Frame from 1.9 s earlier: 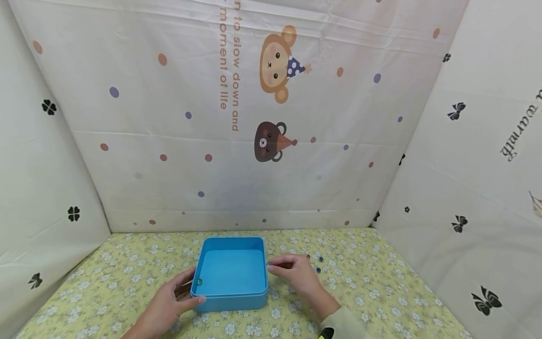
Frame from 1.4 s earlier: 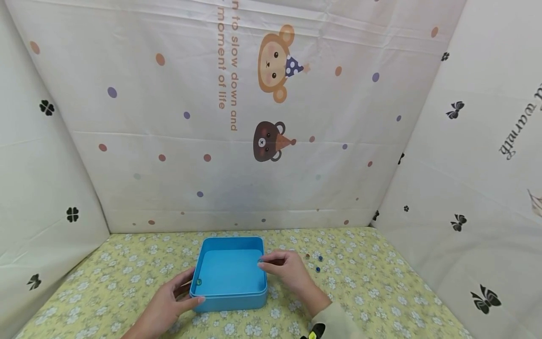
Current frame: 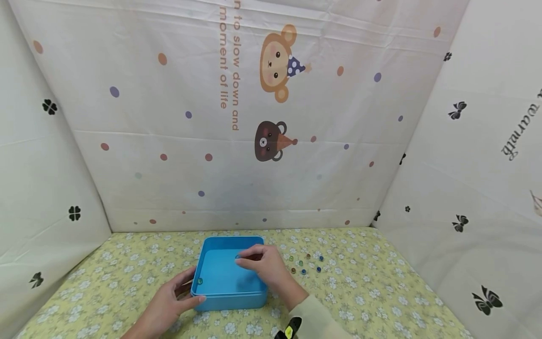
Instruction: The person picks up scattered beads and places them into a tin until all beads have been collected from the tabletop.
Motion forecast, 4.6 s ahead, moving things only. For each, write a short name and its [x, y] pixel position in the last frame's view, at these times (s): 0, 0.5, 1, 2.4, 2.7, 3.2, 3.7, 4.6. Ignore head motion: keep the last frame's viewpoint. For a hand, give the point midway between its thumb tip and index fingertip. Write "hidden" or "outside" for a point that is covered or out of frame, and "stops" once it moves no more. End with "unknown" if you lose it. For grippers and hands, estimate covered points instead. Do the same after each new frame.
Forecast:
blue glass bead: [238, 257] [229, 257] [221, 262] [212, 268] [212, 271] [212, 274] [213, 278] [215, 280]
right hand: [236, 260] [227, 261] [219, 266] [211, 274] [210, 276] [210, 278] [212, 276] [222, 265]

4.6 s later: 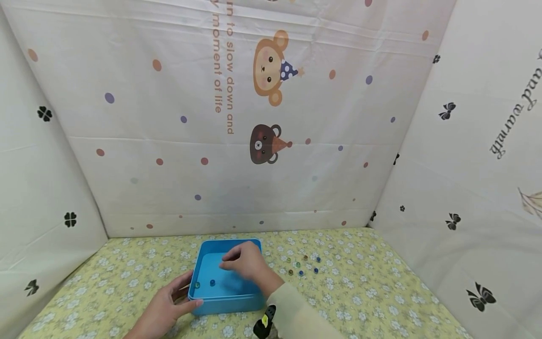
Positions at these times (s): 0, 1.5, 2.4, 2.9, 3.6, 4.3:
right hand: [220, 268] [265, 246] [285, 248] [300, 247] [311, 248] [320, 250]

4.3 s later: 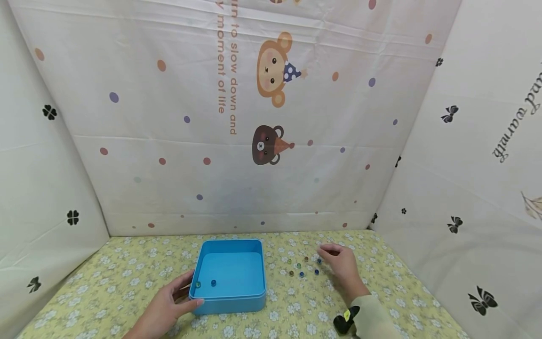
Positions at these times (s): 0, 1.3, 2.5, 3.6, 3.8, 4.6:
right hand: [322, 252] [322, 262] [320, 265] [321, 264] [320, 264] [316, 264]

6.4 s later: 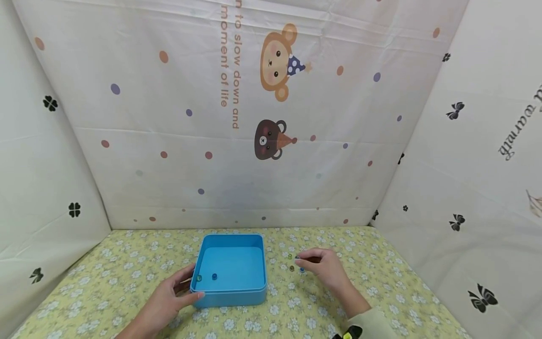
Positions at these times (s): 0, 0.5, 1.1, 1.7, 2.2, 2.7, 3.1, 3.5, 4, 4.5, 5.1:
dark blue glass bead: [297, 257] [288, 258] [283, 259] [272, 257] [261, 257] [252, 257] [246, 255] [241, 254] [233, 255] [226, 256] [223, 255]
right hand: [297, 261] [289, 262] [282, 263] [271, 261] [261, 261] [250, 261] [244, 260] [240, 259] [231, 259] [224, 261] [221, 261]

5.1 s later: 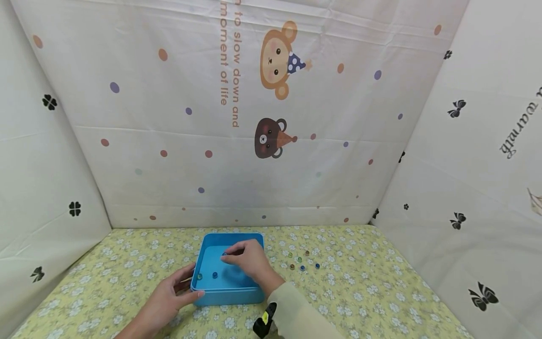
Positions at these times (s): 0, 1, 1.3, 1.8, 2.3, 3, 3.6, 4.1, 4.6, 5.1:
dark blue glass bead: [224, 254] [223, 261] [224, 267] stops
right hand: [221, 260] [222, 266] [223, 265] [223, 262] [233, 251] [253, 246] [272, 247] [285, 252] [293, 253] [297, 255]

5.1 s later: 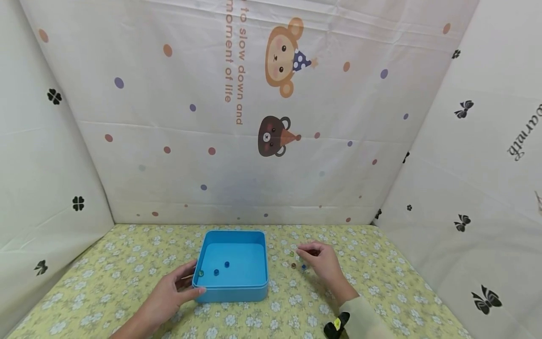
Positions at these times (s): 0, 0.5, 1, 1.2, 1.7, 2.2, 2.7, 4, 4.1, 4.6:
right hand: [299, 254] [298, 255] [296, 254] [296, 255] [294, 265] [294, 268] [294, 269] [293, 271] [293, 270] [293, 266]

